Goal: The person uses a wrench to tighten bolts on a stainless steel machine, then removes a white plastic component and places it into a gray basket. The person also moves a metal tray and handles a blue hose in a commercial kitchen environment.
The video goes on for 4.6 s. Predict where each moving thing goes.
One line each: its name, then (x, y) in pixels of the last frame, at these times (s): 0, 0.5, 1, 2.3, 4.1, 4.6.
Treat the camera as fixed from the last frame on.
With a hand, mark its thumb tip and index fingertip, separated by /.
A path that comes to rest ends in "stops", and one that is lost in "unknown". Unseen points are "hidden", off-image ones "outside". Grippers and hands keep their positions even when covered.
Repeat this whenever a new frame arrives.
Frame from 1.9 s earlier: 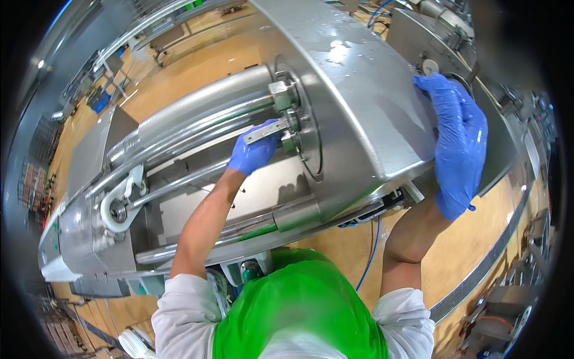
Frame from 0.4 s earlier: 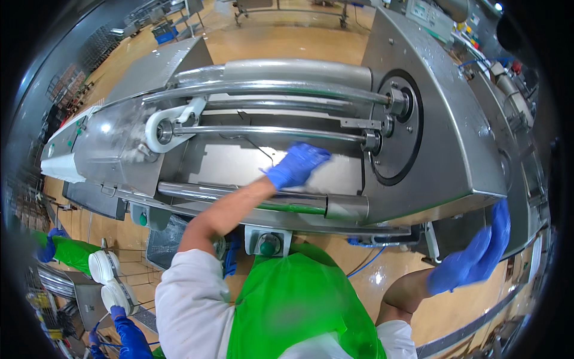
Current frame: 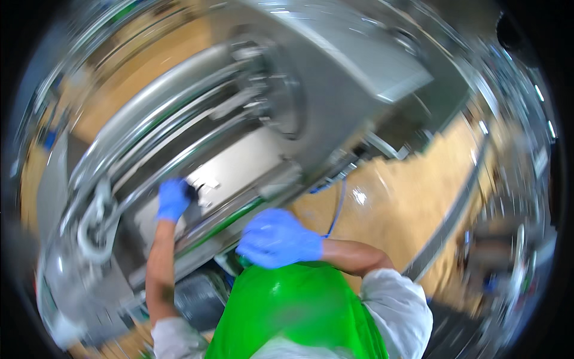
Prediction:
double open-ended steel wrench: hidden hidden hidden hidden (326, 242) (256, 253)
left hand: (190, 192)/(187, 189) (247, 205)/(242, 192) (360, 215)/(378, 196) (366, 191)/(359, 187) (337, 235)/(325, 239) (261, 248)/(248, 241)
right hand: (247, 253)/(250, 247) (318, 228)/(318, 228) (364, 208)/(363, 207) (325, 152)/(323, 152) (344, 156)/(341, 160) (321, 126)/(313, 132)

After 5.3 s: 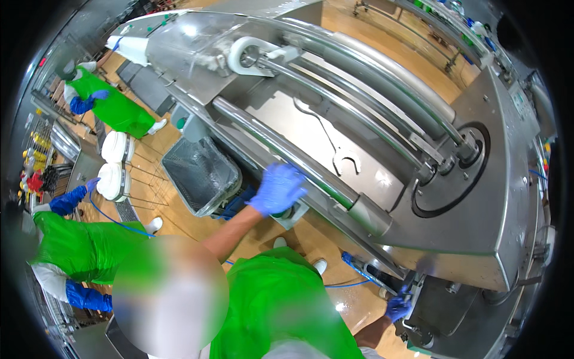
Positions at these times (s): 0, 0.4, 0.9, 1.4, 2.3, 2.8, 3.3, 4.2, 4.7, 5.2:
double open-ended steel wrench: hidden hidden hidden hidden (253, 203) (207, 278) (184, 245) (249, 270) (233, 243) (258, 265)
dark metal fitting with bent lever: hidden (359, 308) (318, 255) (295, 227) (329, 261) (265, 270) (237, 268) (244, 295) (267, 265) (283, 278)
steel hex nut: hidden hidden (260, 179) (285, 222) (322, 256) (255, 272) (226, 267) (245, 261) (255, 257) (270, 278)
left hand: (300, 188)/(300, 175) (275, 149)/(268, 129) (271, 184)/(267, 177) (288, 236)/(291, 210) (260, 212)/(259, 217) (196, 282)/(220, 267) (170, 235)/(192, 246) (254, 249)/(258, 262) (228, 218)/(236, 235) (266, 252)/(267, 256)
right hand: (409, 300)/(409, 291) (375, 291)/(361, 286) (328, 236)/(310, 242) (294, 216)/(290, 215) (333, 243)/(316, 248) (252, 264)/(260, 262) (223, 277)/(237, 263) (240, 319)/(232, 302) (253, 270)/(257, 261) (277, 276)/(274, 269)

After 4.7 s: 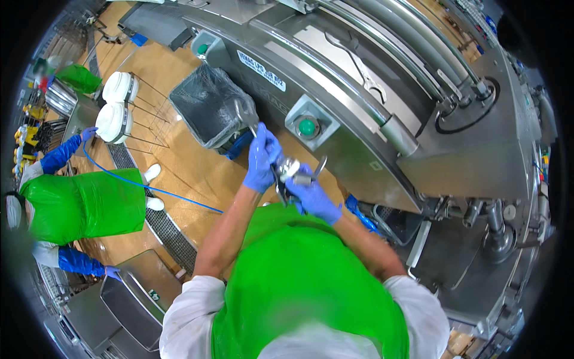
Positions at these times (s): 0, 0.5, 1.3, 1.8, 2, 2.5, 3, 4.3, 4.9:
double open-ended steel wrench: (265, 153) (287, 181) (286, 188) (281, 195) (235, 179) (242, 160) (227, 162) (334, 97) (322, 59)
dark metal fitting with bent lever: (300, 179) (314, 195) (309, 199) (296, 205) (291, 204) (282, 205) (275, 201) (361, 152) (370, 119)
steel hex nut: (287, 169) (301, 194) (294, 192) (283, 197) (278, 201) (270, 202) (260, 197) (357, 145) (367, 109)
left hand: (261, 126)/(269, 143) (297, 167)/(296, 172) (300, 204)/(297, 178) (286, 210)/(286, 183) (228, 181)/(253, 172) (221, 138)/(247, 152) (197, 143)/(226, 154) (337, 107)/(330, 102) (334, 74)/(334, 67)
right hand: (285, 183)/(287, 176) (309, 191)/(304, 186) (307, 184)/(298, 201) (293, 187)/(285, 204) (285, 191)/(281, 199) (268, 217)/(283, 199) (259, 217)/(277, 190) (370, 139)/(351, 142) (383, 107)/(363, 108)

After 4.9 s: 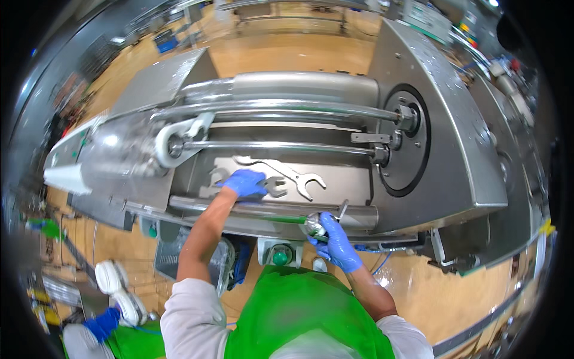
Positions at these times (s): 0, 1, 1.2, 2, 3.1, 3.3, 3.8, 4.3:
dark metal fitting with bent lever: (321, 228) (265, 194) (283, 173) (314, 189) stops
steel hex nut: (313, 223) (269, 188) (262, 182) (288, 224) (407, 266) (393, 266) (388, 265) (393, 268)
white plastic ring: hidden hidden (263, 182) (290, 221) (410, 265) (397, 264) hidden hidden
left hand: (267, 191)/(262, 181) (268, 179)/(277, 185) (255, 160)/(272, 177) (295, 220)/(299, 209) (411, 261)/(412, 259) (395, 260)/(397, 256) (390, 263)/(392, 253) (396, 268)/(397, 258)
right hand: (324, 211)/(309, 222) (250, 201)/(274, 183) (271, 188)/(292, 171) (311, 251)/(326, 225) (401, 280)/(406, 266) (399, 277)/(396, 264) (420, 191)/(409, 194) (422, 215)/(413, 214)

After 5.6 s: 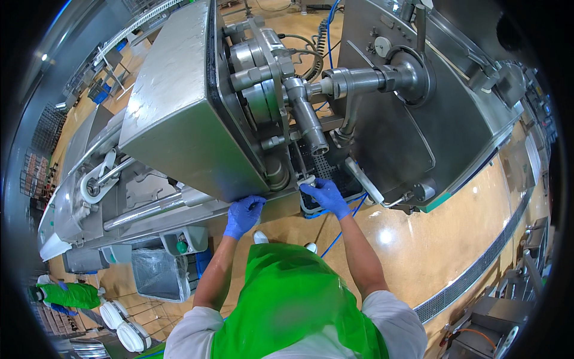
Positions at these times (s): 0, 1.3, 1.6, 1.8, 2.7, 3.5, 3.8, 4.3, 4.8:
steel hex nut: hidden (310, 202) (314, 202) (325, 210) (311, 225) (197, 219) (136, 204) (137, 201) (134, 197)
white plastic ring: (307, 180) (306, 172) (304, 169) (305, 170) hidden hidden hidden hidden hidden
left hand: (260, 203)/(262, 200) (299, 180)/(298, 171) (303, 173)/(301, 165) (308, 172)/(310, 171) (313, 175)/(320, 189) (203, 215)/(212, 209) (141, 203)/(142, 197) (139, 201)/(139, 197) (138, 198)/(132, 191)
right hand: (302, 188)/(305, 191) (307, 172)/(300, 182) (307, 168)/(296, 177) (328, 180)/(312, 198) (319, 221)/(315, 218) (209, 238)/(200, 218) (171, 197)/(170, 184) (188, 185)/(193, 182) (176, 181)/(180, 177)

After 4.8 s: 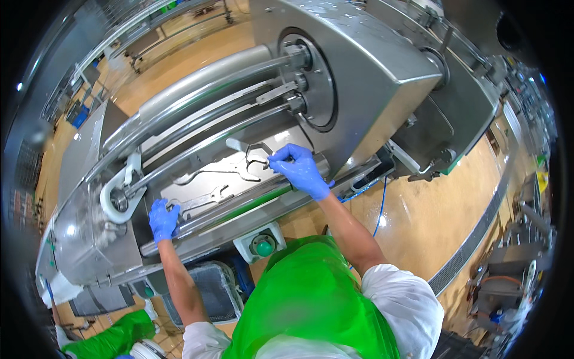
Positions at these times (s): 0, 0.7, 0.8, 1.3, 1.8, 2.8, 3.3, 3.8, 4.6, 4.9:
double open-ended steel wrench: (200, 201) (200, 201) (200, 201) (200, 201) (200, 201) (200, 201) (205, 203) (207, 204) (217, 191) (255, 153)
dark metal fitting with bent lever: (272, 160) (375, 206) (368, 210) (384, 192) (370, 164) hidden hidden hidden hidden hidden
steel hex nut: (170, 208) (158, 212) stops
left hand: (176, 208)/(165, 201) (331, 221)/(334, 195) (356, 218)/(359, 199) (377, 189)/(376, 198) (329, 211)/(330, 215) (278, 209)/(281, 210) (200, 211)/(200, 205) (205, 207)/(202, 203) (218, 199)/(209, 193) (265, 166)/(275, 147)
right hand: (272, 166)/(273, 161) (367, 210)/(366, 209) (369, 211)/(367, 208) (386, 183)/(381, 176) (373, 166)/(367, 160) (370, 182)/(368, 191) (283, 189)/(279, 182) (307, 48)/(295, 49) (263, 189)/(262, 169) (289, 204)/(289, 193)

